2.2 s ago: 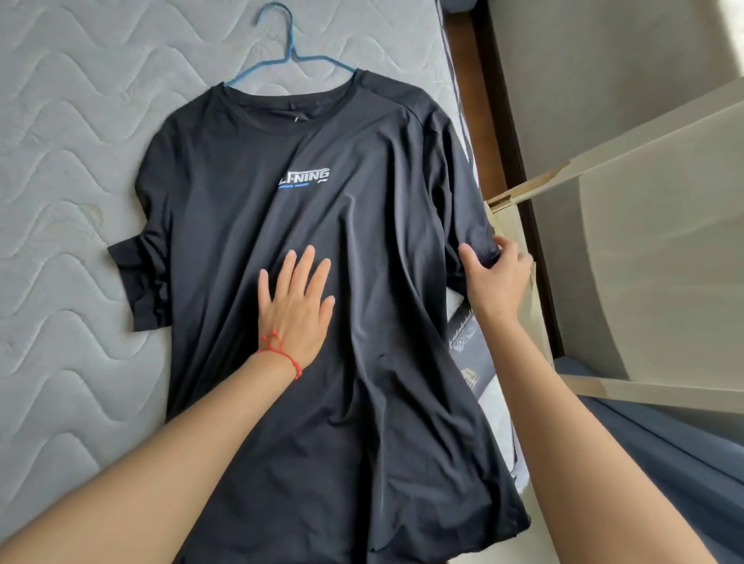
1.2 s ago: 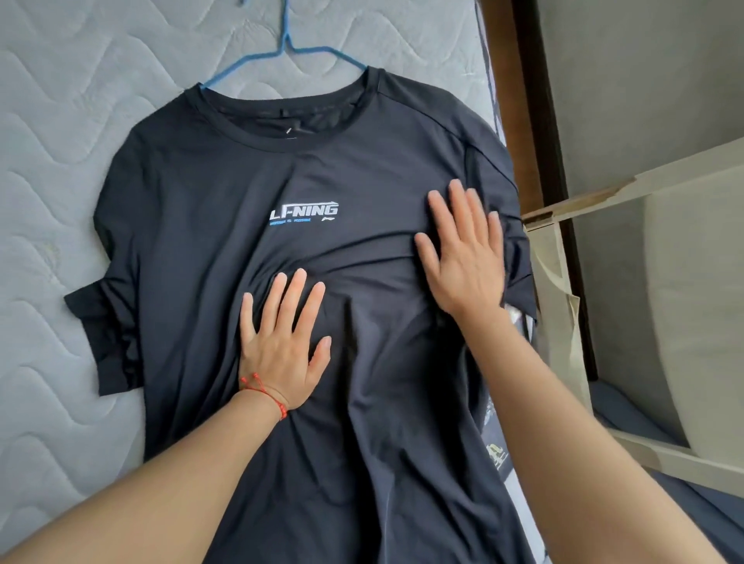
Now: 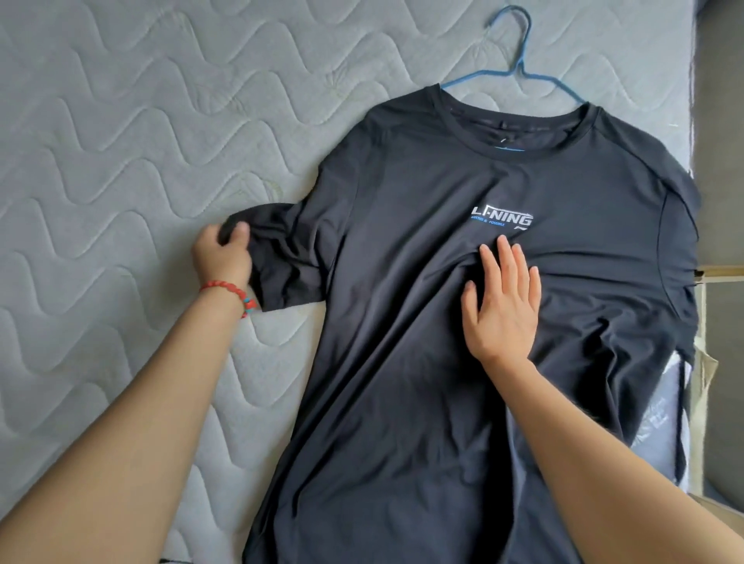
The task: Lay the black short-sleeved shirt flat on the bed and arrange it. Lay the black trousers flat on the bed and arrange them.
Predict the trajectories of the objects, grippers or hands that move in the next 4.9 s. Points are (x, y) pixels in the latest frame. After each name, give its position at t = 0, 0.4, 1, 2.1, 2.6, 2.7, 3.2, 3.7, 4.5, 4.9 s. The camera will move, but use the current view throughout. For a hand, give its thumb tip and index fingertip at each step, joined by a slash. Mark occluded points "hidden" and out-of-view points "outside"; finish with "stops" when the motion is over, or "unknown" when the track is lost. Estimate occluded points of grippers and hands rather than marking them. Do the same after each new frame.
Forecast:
black Li-Ning T-shirt on blue hanger: (471, 331) (474, 331) (475, 329) (449, 345) (451, 351) (453, 355) (273, 225) stops
left hand: (239, 223)/(237, 237) (223, 228)/(214, 237) (211, 266)/(205, 264) (304, 323)/(289, 349) (321, 417)/(306, 409) (308, 417)/(295, 413) (268, 514)/(261, 487) outside outside outside
right hand: (472, 281)/(488, 247) (472, 282)/(488, 246) (473, 284)/(488, 246) (705, 425)/(682, 431) (654, 492)/(678, 548) (673, 498)/(679, 543) (623, 548)/(626, 508) outside outside outside

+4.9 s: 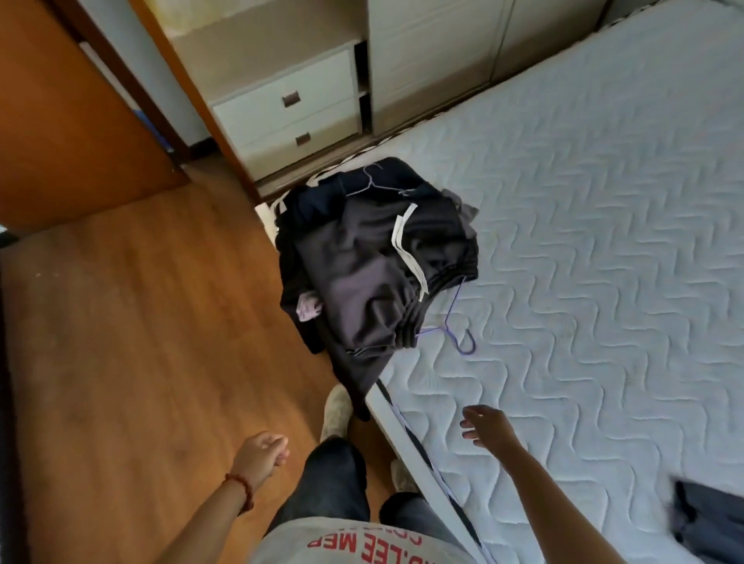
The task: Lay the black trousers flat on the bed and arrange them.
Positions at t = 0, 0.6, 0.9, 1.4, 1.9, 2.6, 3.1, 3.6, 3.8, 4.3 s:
black drawstring trousers on purple hanger: (378, 273) (378, 273) (378, 273) (379, 277) (364, 248) (172, 200) outside hidden hidden outside
left hand: (286, 438)/(289, 443) (374, 239)/(379, 240) (444, 241)/(451, 243) (464, 253)/(476, 261) (433, 174)/(446, 172) outside unknown
right hand: (464, 413)/(461, 416) (413, 355)/(410, 353) (405, 343)/(406, 348) (401, 334)/(399, 339) (426, 299)/(427, 299) (298, 146)/(319, 137) unknown

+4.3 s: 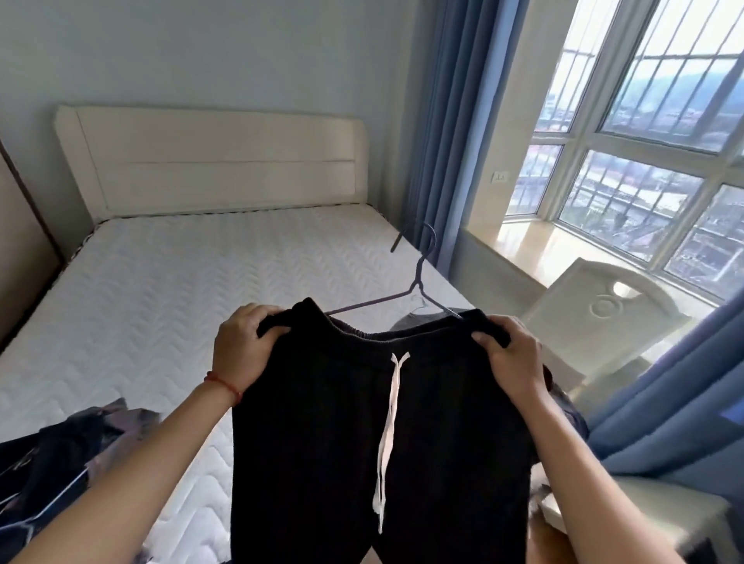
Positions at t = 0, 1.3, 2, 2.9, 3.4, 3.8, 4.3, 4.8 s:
black drawstring trousers on purple hanger: (384, 477) (352, 339) (343, 381) (348, 371) (348, 378) stops
left hand: (285, 326)/(284, 314) (292, 287)/(288, 286) (287, 334)/(284, 333) (317, 382)/(311, 386) (305, 460)/(280, 447) (272, 475)/(273, 481) (264, 476)/(272, 473) (282, 506)/(279, 526)
right hand: (475, 331)/(479, 316) (379, 280)/(373, 274) (363, 323)/(361, 320) (364, 362)/(360, 356) (337, 439)/(339, 437) (351, 445)/(354, 444) (334, 474)/(330, 478) (344, 492)/(340, 485)

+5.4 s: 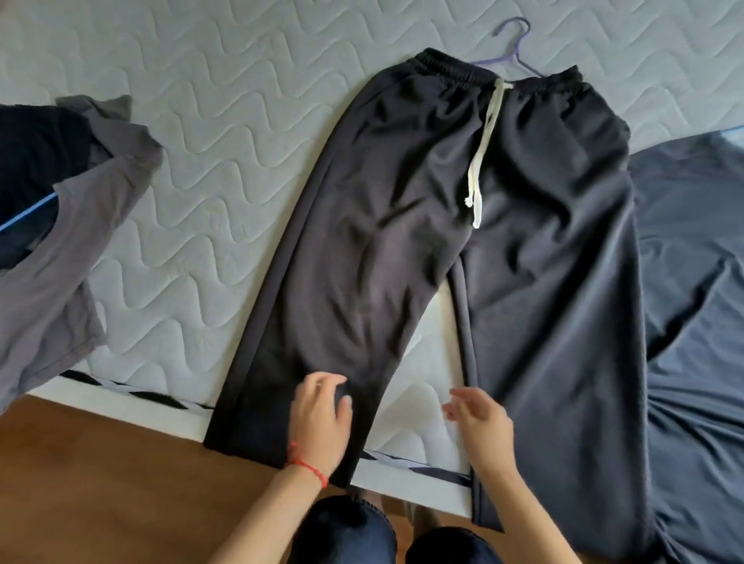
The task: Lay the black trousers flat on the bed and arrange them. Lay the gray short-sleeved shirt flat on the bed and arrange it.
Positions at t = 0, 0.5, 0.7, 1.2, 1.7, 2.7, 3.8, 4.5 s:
black drawstring trousers on purple hanger: (453, 250) (447, 255) (438, 257) (430, 262) (452, 248) stops
gray T-shirt on blue hanger: (70, 256) (70, 256) (70, 256) (70, 256) (70, 256) (33, 284) outside hidden
left hand: (346, 397)/(343, 386) (494, 394)/(486, 409) (440, 383)/(433, 410) (430, 428)/(429, 424) (232, 450)/(230, 457) outside outside unknown
right hand: (458, 397)/(447, 391) (625, 429)/(641, 425) (580, 435)/(594, 460) (600, 494)/(600, 493) (400, 431)/(392, 440) (42, 192)/(57, 182) outside unknown

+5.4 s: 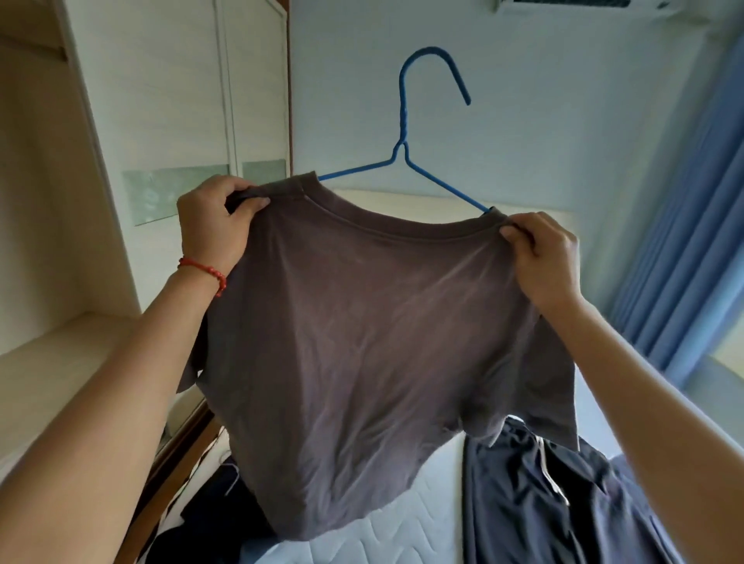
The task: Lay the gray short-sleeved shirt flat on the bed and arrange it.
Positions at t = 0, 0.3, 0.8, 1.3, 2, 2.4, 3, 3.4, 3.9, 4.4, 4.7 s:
gray T-shirt on blue hanger: (372, 355) (466, 414) (463, 515) (454, 504) (429, 454) (411, 457) (405, 487) (414, 483) (407, 495) (408, 490) (400, 492)
left hand: (262, 193)/(252, 186) (318, 208)/(301, 201) (360, 298)/(354, 291) (380, 378)/(375, 374) (381, 382)/(378, 382) (380, 382)/(376, 374) (437, 487)/(430, 478) (436, 488)/(428, 473) (435, 488)/(429, 472) (416, 472)/(414, 469) (335, 442)/(327, 431)
right hand: (509, 225)/(502, 225) (646, 236)/(630, 233) (600, 325)/(592, 321) (525, 393)/(522, 391) (478, 395)/(477, 395) (465, 395)/(465, 389) (505, 468)/(515, 473) (532, 461)/(535, 465) (464, 468)/(466, 459) (419, 459)/(422, 449) (403, 470)/(407, 460)

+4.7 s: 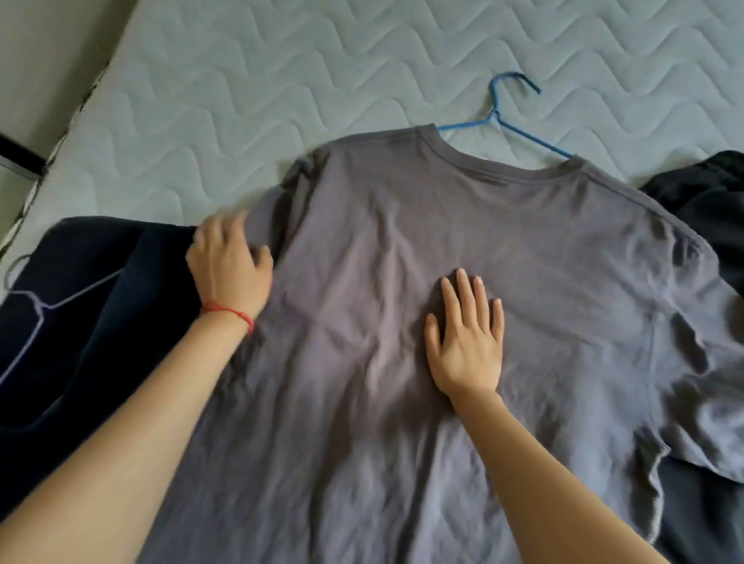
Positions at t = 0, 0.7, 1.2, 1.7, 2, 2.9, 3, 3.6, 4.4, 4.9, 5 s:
gray T-shirt on blue hanger: (418, 366) (423, 373) (435, 375) (431, 374) (428, 371) (422, 400) (421, 402) (417, 446) (427, 468) (427, 458) (427, 458)
left hand: (263, 252)/(243, 223) (158, 154)/(161, 171) (192, 236)/(169, 245) (233, 241)/(229, 264) (179, 228)/(195, 245) (319, 406)/(314, 372) (328, 449)/(324, 409) (200, 522)/(175, 485) outside outside outside
right hand: (434, 315)/(448, 284) (436, 316)/(451, 283) (435, 317)/(451, 283) (435, 317)/(449, 284) (435, 318)/(450, 284) (441, 376)/(456, 338) (446, 415)/(460, 377) outside outside outside/(256, 556) (159, 537)/(182, 490)

